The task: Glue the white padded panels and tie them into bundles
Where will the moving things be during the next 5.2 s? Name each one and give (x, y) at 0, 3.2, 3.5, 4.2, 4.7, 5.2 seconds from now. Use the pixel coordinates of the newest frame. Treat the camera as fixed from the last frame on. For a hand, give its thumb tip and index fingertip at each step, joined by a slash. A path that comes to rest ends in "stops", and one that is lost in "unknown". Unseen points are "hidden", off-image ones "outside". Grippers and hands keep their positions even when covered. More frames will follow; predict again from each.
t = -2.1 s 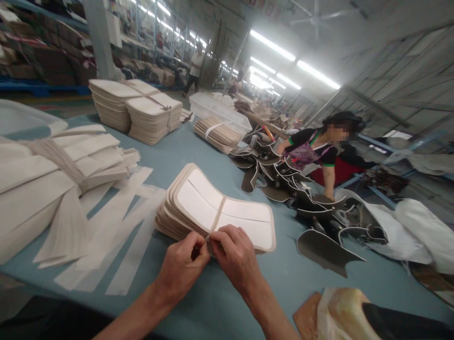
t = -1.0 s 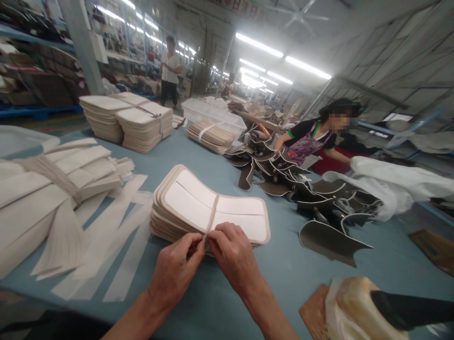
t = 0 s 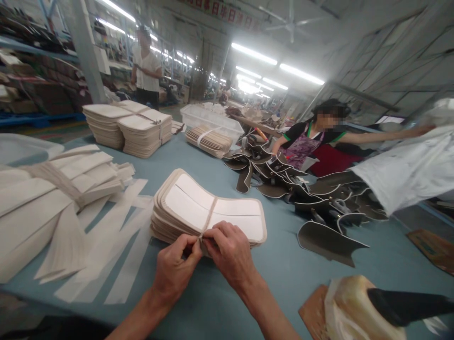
beige fabric tie strip: (203, 233) hidden (204, 223) (206, 229) stops

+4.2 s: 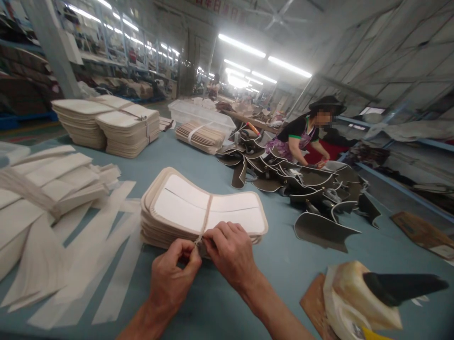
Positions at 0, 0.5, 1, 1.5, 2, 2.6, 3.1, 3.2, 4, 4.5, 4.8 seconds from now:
beige fabric tie strip: (201, 235) (204, 236) (203, 237) (201, 236) (201, 238) (203, 235) (202, 238) (202, 237) (201, 241) (197, 254) (197, 251)
left hand: (194, 252)/(195, 259) (200, 247)/(202, 247) (199, 245)/(202, 253) (192, 248)/(192, 257) (188, 253)/(190, 251) (198, 247)/(198, 255) (190, 253)/(191, 244) (194, 249)/(197, 247) (193, 249)/(190, 256) (189, 287)/(179, 306) (178, 265)/(182, 254)
right hand: (207, 235)/(207, 243) (207, 235)/(208, 241) (208, 235)/(207, 242) (207, 235)/(207, 242) (208, 235)/(208, 243) (208, 236)/(209, 241) (208, 236)/(208, 242) (208, 236)/(208, 241) (208, 236)/(208, 242) (200, 241)/(199, 245) (203, 242)/(201, 248)

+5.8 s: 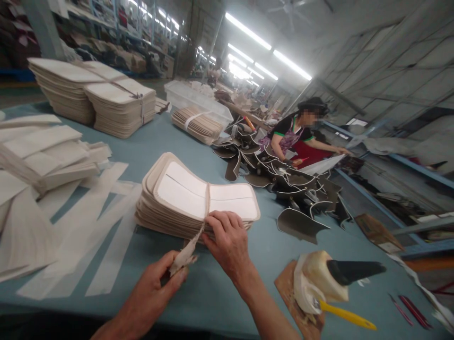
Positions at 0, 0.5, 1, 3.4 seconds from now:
stack of beige panels: (195, 203) (195, 203) (195, 203) (236, 191)
white padded panel: (206, 197) (206, 197) (206, 197) (260, 187)
beige fabric tie strip: (199, 233) (204, 229) (213, 223) (240, 201)
left hand: (188, 266)/(183, 278) (184, 262)/(184, 269) (201, 240)/(220, 220) (246, 195)/(240, 200)
right hand: (206, 228)/(205, 221) (206, 220)/(203, 224) (210, 241)/(203, 240) (244, 212)/(238, 216)

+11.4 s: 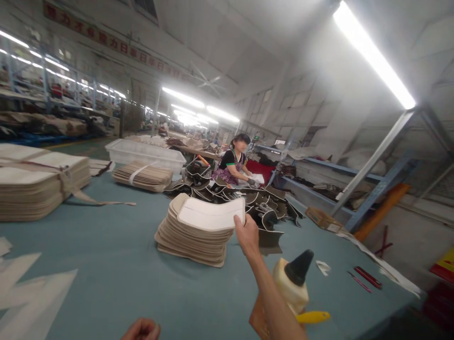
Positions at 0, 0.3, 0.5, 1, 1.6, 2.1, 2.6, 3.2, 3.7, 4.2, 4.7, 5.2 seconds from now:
white padded panel: (211, 213) (178, 267) (147, 312) (144, 337) outside outside outside outside outside outside outside outside
right hand: (237, 218)/(239, 224) (229, 280)/(223, 290) (215, 335)/(207, 337) outside outside/(203, 336) (226, 323)/(222, 323) outside/(208, 327) (203, 315)/(201, 322) (201, 315)/(200, 325) (201, 309)/(201, 324) (206, 312)/(204, 327) (200, 305)/(199, 321)

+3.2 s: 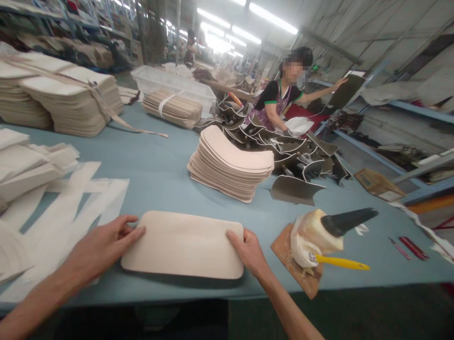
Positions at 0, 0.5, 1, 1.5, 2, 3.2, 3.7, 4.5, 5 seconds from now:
white padded panel: (185, 245) (183, 245) (183, 242) (187, 245) (185, 245) (167, 229) (203, 211) stops
left hand: (146, 233)/(143, 226) (214, 220)/(213, 203) (221, 231)/(220, 215) (204, 231)/(202, 214) (203, 230)/(201, 213) unknown
right hand: (230, 231)/(227, 235) (228, 230)/(225, 236) (228, 227)/(228, 236) (232, 229)/(229, 238) (228, 224)/(227, 234) (222, 234)/(220, 228) (265, 192)/(263, 190) (264, 157)/(266, 154) (266, 156)/(269, 153)

